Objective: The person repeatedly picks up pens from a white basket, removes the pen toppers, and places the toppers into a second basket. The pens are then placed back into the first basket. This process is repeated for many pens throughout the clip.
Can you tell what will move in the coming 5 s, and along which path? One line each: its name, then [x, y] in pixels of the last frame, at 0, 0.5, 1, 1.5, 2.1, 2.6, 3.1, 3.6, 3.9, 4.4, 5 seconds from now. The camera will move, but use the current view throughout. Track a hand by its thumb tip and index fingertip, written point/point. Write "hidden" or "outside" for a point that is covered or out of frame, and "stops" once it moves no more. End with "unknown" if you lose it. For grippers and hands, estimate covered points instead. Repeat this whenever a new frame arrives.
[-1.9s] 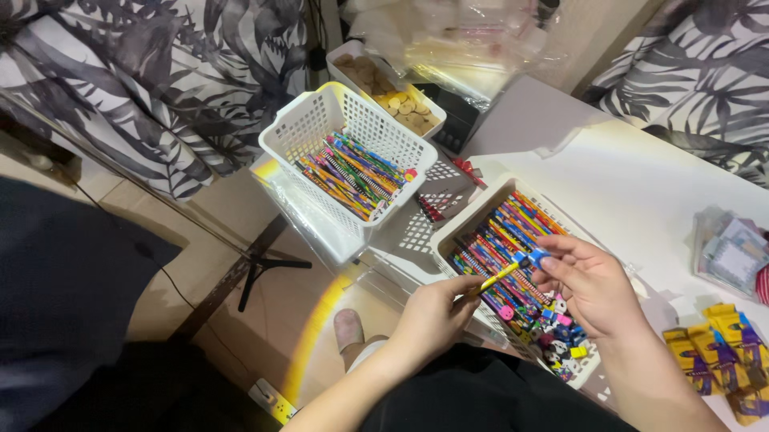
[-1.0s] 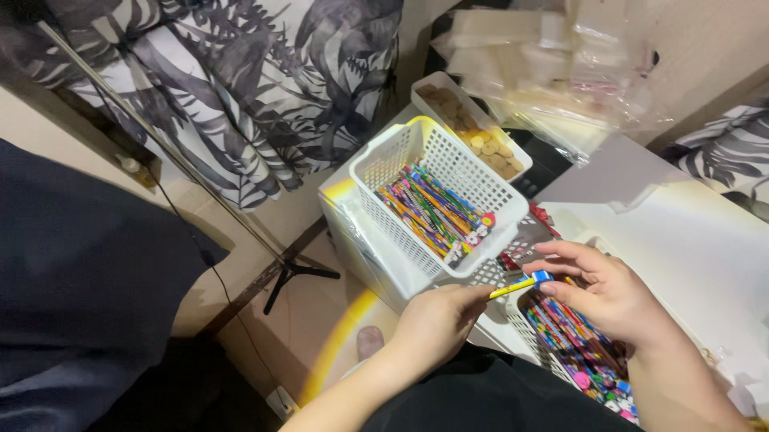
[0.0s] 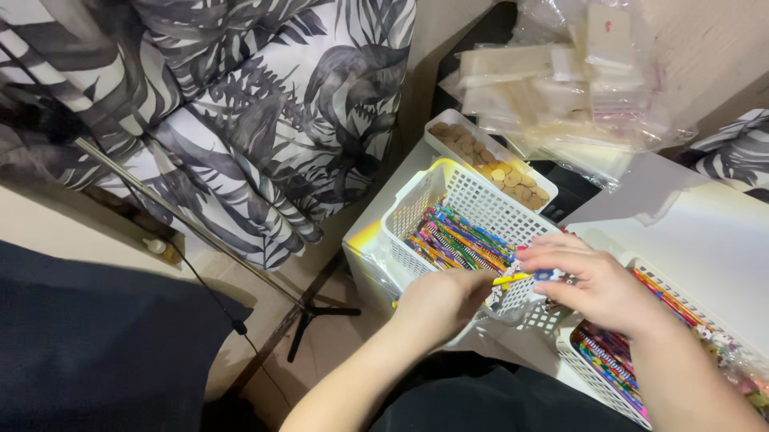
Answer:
yellow pencil: [481, 284] [485, 220] [473, 233] [466, 235] [466, 234] hidden hidden hidden hidden hidden hidden
blue flower eraser topper: [544, 275] [545, 242] hidden hidden hidden hidden [507, 284] stops
left hand: [487, 291]/[496, 284] [422, 248]/[418, 226] [373, 272]/[372, 253] [376, 281]/[375, 262] [392, 291]/[392, 272] [417, 301]/[417, 279] [494, 321]/[504, 302] [626, 406]/[633, 392] [662, 383]/[669, 374] [643, 350]/[632, 349] [643, 357]/[635, 352]
right hand: [538, 289]/[524, 269] [537, 254]/[534, 239] [521, 268]/[512, 250] [493, 277]/[505, 269] [496, 274]/[509, 266] [490, 277]/[506, 266] [693, 342]/[674, 322] [721, 418]/[706, 388] [702, 428]/[702, 393] [707, 426]/[693, 396] outside/[710, 413]

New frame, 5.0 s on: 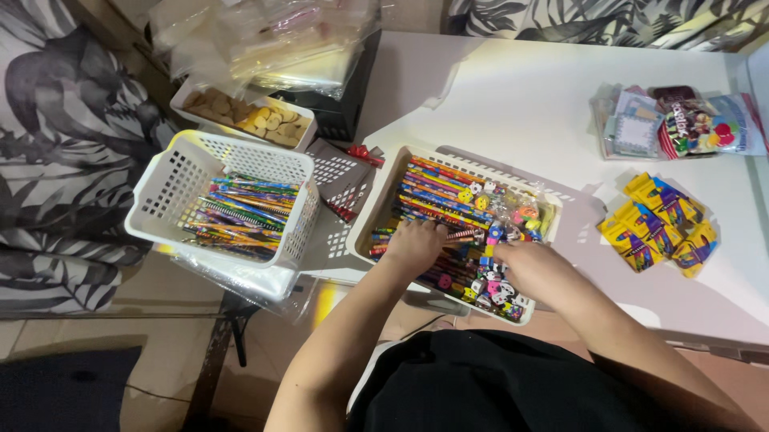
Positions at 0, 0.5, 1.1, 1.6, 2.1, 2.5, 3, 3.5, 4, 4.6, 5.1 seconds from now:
purple patterned pencil: hidden [416, 233] [407, 290] [427, 292] [426, 292] [419, 292] [394, 303] [349, 208] [228, 192] [236, 194] hidden
blue round eraser topper: [495, 233] [510, 235] [491, 233] [468, 236] [462, 238] [456, 237] [424, 249] [377, 162] [278, 176] [294, 211] hidden
light blue patterned pencil: hidden hidden [389, 301] [398, 311] [400, 311] [392, 314] [358, 325] [179, 338] [104, 339] [102, 302] [126, 271]
small white eraser topper: hidden hidden [512, 248] [491, 254] [485, 257] hidden hidden hidden hidden hidden [209, 200]
green patterned pencil: hidden hidden [394, 292] [406, 299] [408, 300] [401, 302] [376, 312] [210, 333] [142, 331] [150, 287] [180, 267]
red and white striped pencil: [442, 239] [418, 229] [390, 291] [404, 301] [404, 303] [396, 303] [373, 311] [209, 342] [144, 341] [147, 294] [175, 271]
orange pencil: hidden [411, 236] [388, 300] [403, 307] [402, 308] [397, 309] [373, 315] [216, 345] [152, 351] [148, 306] [169, 282]
left hand: [438, 239]/[435, 237] [425, 235]/[421, 226] [421, 284]/[417, 293] [427, 297]/[429, 290] [427, 297]/[417, 305] [420, 299]/[413, 298] [391, 305]/[388, 305] [204, 312]/[211, 303] [131, 321]/[143, 302] [141, 271]/[158, 260] [186, 258]/[192, 258]
right hand: [510, 273]/[497, 262] [521, 226]/[509, 219] [501, 230]/[493, 220] [473, 240]/[469, 227] [465, 239]/[456, 230] [458, 238]/[454, 231] [421, 252]/[416, 246] [376, 167]/[364, 157] [259, 189]/[262, 181] [272, 209]/[284, 203] [211, 203]/[206, 193]

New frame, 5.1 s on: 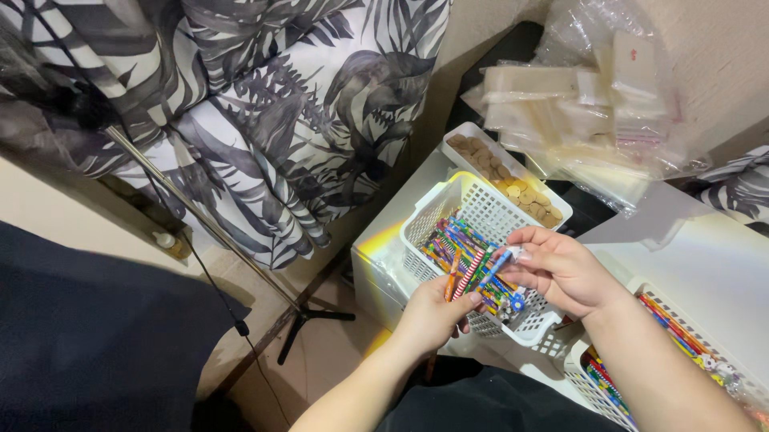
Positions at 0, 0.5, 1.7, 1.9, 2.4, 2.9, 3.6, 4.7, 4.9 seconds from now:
light blue patterned pencil: [472, 295] [466, 289] [467, 300] [469, 293] [495, 228] [480, 234] stops
small white eraser topper: [514, 252] [505, 243] [515, 263] [521, 262] [538, 236] hidden hidden hidden hidden
green patterned pencil: [464, 299] [454, 296] [456, 302] [452, 299] [380, 275] [389, 293] [496, 318] [599, 391] [602, 395]
white and pink bunny eraser topper: hidden hidden hidden hidden hidden hidden hidden [680, 393] [683, 377]
red and white striped pencil: [455, 299] [445, 297] [457, 301] [457, 295] [376, 291] [383, 305] [489, 316] [588, 396] [591, 398]
orange pencil: [445, 306] [436, 304] [450, 306] [448, 302] [373, 296] [379, 310] [479, 330] [577, 394] [580, 397]
left hand: [481, 296]/[476, 295] [471, 295]/[467, 301] [478, 301]/[470, 305] [476, 296]/[460, 304] [382, 260]/[393, 256] [388, 275]/[403, 270] [503, 303]/[505, 299] [608, 395]/[600, 389] [615, 396]/[607, 394]
right hand: [521, 257]/[509, 243] [511, 242]/[510, 237] [517, 265]/[530, 269] [516, 270]/[518, 223] [528, 245]/[538, 230] [535, 266]/[520, 264] [677, 331]/[671, 322] [682, 408]/[676, 392] [697, 380]/[692, 366]

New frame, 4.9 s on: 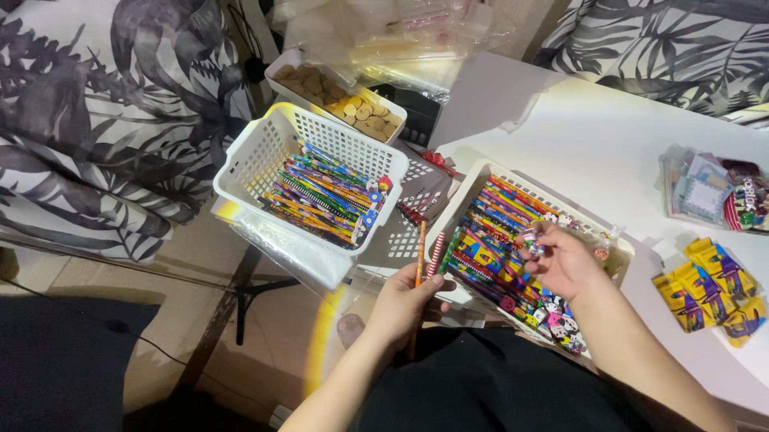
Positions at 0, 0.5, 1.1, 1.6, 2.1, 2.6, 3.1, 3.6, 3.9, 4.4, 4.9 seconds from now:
green patterned pencil: [435, 280] [438, 288] [409, 277] [395, 277] [383, 273] [369, 272] [343, 275] [317, 164] [295, 182] stops
white and pink bunny eraser topper: [530, 241] [484, 235] [462, 227] [456, 231] [453, 229] [439, 225] [417, 234] [385, 146] hidden hidden hidden
red and white striped pencil: [427, 286] [433, 285] [408, 279] [398, 276] [389, 272] [380, 272] [360, 274] [214, 274] [213, 276] [223, 278] [234, 277]
purple multicolored eraser topper: [537, 251] [503, 253] hidden hidden [469, 243] hidden hidden hidden hidden hidden hidden
orange pencil: [417, 288] [424, 287] [399, 282] [391, 278] [381, 272] [374, 273] [357, 274] [211, 281] [210, 285] [221, 285] [229, 282]
left hand: [443, 276]/[442, 277] [447, 285]/[441, 284] [422, 277]/[410, 285] [411, 277]/[402, 281] [398, 277]/[393, 278] [389, 272]/[384, 277] [367, 275]/[361, 279] [215, 261]/[230, 247] [213, 265]/[231, 256] [225, 265]/[243, 261] [235, 262]/[254, 257]
right hand: [540, 240]/[536, 229] [500, 235]/[500, 231] [467, 238]/[464, 220] [462, 241]/[459, 224] [463, 229]/[455, 219] [446, 230]/[444, 221] [425, 241]/[421, 235] [379, 147]/[378, 141] [358, 186]/[365, 188] [344, 172]/[362, 176] [355, 181]/[366, 185]

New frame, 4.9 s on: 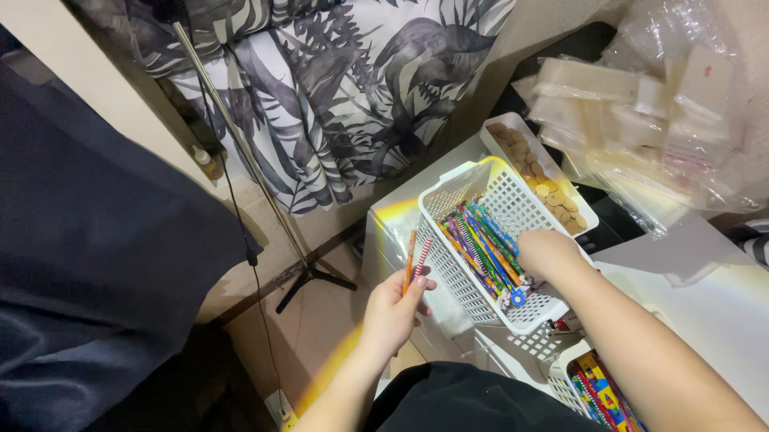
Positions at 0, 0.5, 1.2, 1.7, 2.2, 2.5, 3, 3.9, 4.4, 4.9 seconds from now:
red and white striped pencil: [410, 289] [441, 294] [477, 310] [487, 317] [484, 323] [497, 320] [500, 319] [511, 325] [498, 234] [481, 249]
purple multicolored eraser topper: hidden hidden [533, 273] [532, 282] [533, 289] [541, 283] [545, 285] [560, 313] [543, 268] hidden
orange pencil: [404, 290] [432, 293] [463, 316] [472, 324] [478, 327] [481, 326] [481, 322] [497, 321] [387, 265] [390, 269]
left hand: [422, 278]/[432, 280] [448, 290]/[461, 293] [487, 316]/[483, 317] [496, 323]/[490, 326] [497, 331]/[493, 331] [504, 328]/[503, 334] [506, 325]/[508, 328] [514, 334]/[496, 335] [399, 256]/[413, 255] [404, 265]/[413, 261]
right hand: [528, 255]/[532, 263] [520, 260]/[536, 266] [527, 275]/[519, 259] [533, 296]/[535, 270] [535, 305]/[542, 289] [549, 297]/[543, 274] [551, 296]/[543, 275] [561, 329]/[553, 304] [537, 275]/[540, 270] [515, 291]/[525, 293]

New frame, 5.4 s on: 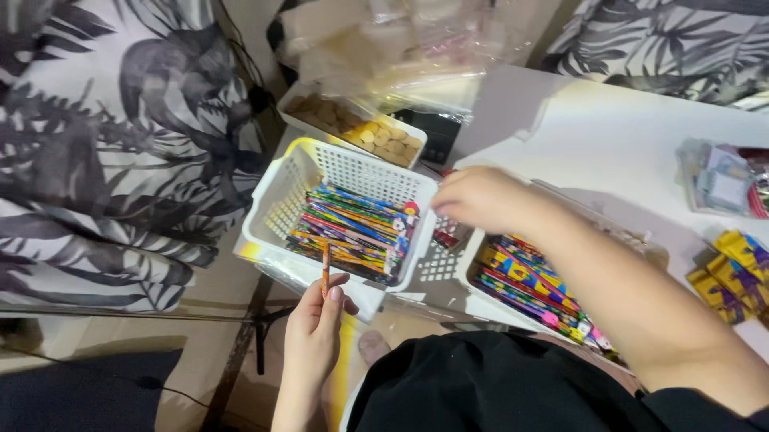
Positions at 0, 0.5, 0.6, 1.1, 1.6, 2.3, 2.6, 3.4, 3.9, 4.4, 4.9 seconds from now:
orange pencil: [324, 296] [438, 309] [451, 314] [492, 322] [502, 325] [485, 321] [467, 322] [425, 326] [366, 244] [346, 260] [355, 269]
yellow smiley eraser topper: hidden hidden hidden hidden hidden [521, 278] [503, 278] [464, 294] [422, 252] [380, 275] [388, 280]
pink and green eraser toppers: hidden [554, 318] [554, 320] [563, 311] [572, 302] [533, 262] [517, 259] [467, 275] [508, 229] [576, 243] [615, 240]
left hand: [336, 290]/[349, 280] [443, 314]/[451, 298] [459, 318]/[464, 303] [505, 327]/[502, 312] [513, 330]/[509, 315] [488, 335]/[491, 311] [473, 337]/[477, 314] [422, 346]/[429, 319] [386, 250]/[390, 243] [355, 242]/[357, 245] [353, 245]/[358, 249]
right hand: [440, 209]/[429, 212] [561, 321]/[541, 302] [565, 327]/[539, 317] [585, 326]/[551, 322] [575, 316]/[559, 305] [530, 276]/[539, 254] [512, 279]/[523, 250] [470, 298]/[461, 268] [513, 245]/[516, 222] [580, 256]/[585, 237] [611, 235]/[621, 229]

